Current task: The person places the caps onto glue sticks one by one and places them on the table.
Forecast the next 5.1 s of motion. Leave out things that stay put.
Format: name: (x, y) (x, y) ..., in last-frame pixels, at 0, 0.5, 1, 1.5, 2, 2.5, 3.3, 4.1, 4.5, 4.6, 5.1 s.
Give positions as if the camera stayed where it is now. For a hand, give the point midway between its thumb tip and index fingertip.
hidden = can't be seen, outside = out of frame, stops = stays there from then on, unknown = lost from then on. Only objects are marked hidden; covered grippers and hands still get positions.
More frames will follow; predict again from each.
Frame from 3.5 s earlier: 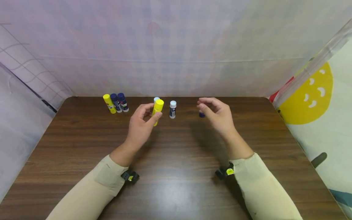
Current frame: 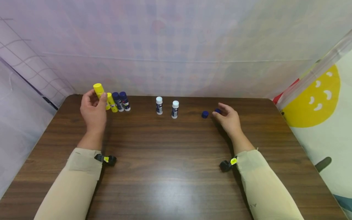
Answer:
yellow glue stick: (102, 97) (99, 97) (100, 100) (103, 102) stops
left hand: (109, 92) (106, 94) (107, 96) (109, 98) (109, 99) (110, 99) (110, 99) (106, 95) (106, 93) (107, 92) (110, 90)

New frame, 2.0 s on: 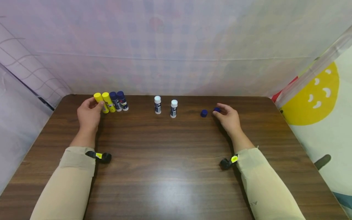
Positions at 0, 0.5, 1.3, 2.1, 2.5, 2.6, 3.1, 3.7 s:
left hand: (107, 99) (107, 99) (107, 99) (103, 95) (104, 92) (104, 92) (108, 90) unknown

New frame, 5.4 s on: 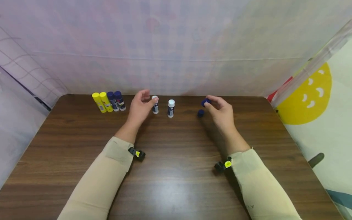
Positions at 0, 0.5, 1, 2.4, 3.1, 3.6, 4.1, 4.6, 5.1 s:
blue and white glue stick: (155, 105) (155, 105) (155, 105) (154, 103) (157, 103) (161, 104) (164, 106) (166, 107) (170, 109)
dark blue cap: (206, 103) (204, 103) (203, 104) (202, 103) (200, 102) (198, 102) (197, 102) (195, 103) (192, 104)
left hand: (159, 95) (161, 99) (162, 102) (161, 100) (164, 99) (169, 101) (172, 102) (175, 105) (179, 107)
right hand: (210, 100) (208, 101) (207, 101) (207, 100) (205, 100) (204, 100) (202, 100) (201, 101) (199, 103)

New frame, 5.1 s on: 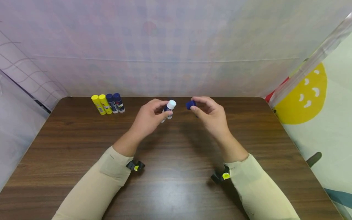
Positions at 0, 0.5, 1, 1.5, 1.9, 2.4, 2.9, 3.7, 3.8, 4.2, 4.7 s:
blue and white glue stick: (168, 110) (171, 113) (173, 116) stops
dark blue cap: (190, 105) (187, 107) (185, 108) (185, 109) (183, 111) stops
left hand: (177, 108) (181, 111) (184, 114) stops
right hand: (196, 103) (194, 105) (191, 107) (191, 108) (189, 110) stops

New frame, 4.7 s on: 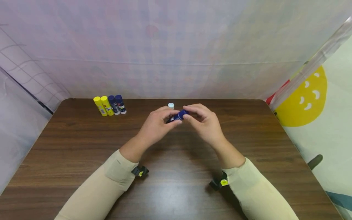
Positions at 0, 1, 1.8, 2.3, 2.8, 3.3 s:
blue and white glue stick: (174, 119) (173, 115) (171, 113) (168, 109) (157, 103) hidden
dark blue cap: (183, 114) (183, 110) (179, 107) (175, 102) (163, 95) hidden
left hand: (186, 118) (185, 114) (182, 111) (179, 107) (167, 100) unknown
right hand: (188, 112) (191, 110) (198, 105) (200, 104) (202, 105) unknown

